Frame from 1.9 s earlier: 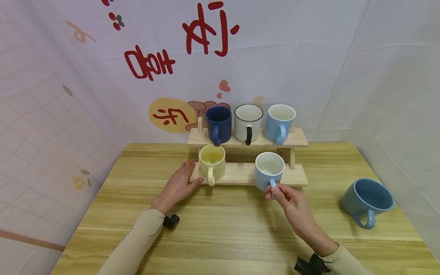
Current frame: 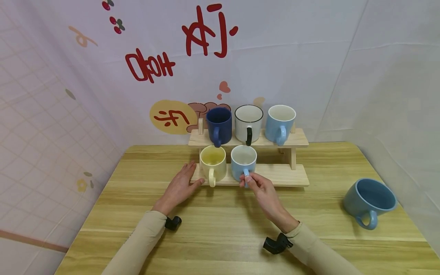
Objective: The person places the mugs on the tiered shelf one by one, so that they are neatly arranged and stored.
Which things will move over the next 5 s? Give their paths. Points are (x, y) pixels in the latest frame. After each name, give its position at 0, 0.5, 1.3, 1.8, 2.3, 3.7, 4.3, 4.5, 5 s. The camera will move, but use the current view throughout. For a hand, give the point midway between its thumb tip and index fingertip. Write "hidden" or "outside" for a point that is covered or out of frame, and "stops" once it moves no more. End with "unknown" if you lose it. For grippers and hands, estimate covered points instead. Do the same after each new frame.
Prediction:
right hand: (243, 179) (242, 178) (251, 184) (275, 189) (311, 193) (405, 212) (372, 220) (369, 219) (368, 218)

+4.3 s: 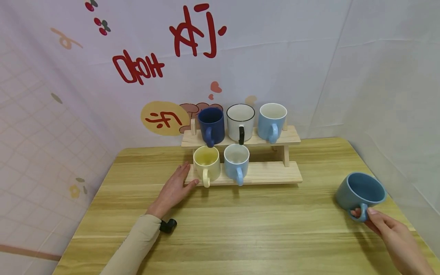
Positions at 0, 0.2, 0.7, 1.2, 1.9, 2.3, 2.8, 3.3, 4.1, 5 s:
large teal blue mug: (360, 193) (360, 193) (360, 192) (359, 185) (337, 178) (319, 173) (298, 171) (284, 170) (271, 165) (268, 163)
right hand: (363, 213) (360, 213) (359, 212) (362, 207) (344, 203) (327, 198) (306, 193) (291, 189) (275, 183) (269, 181)

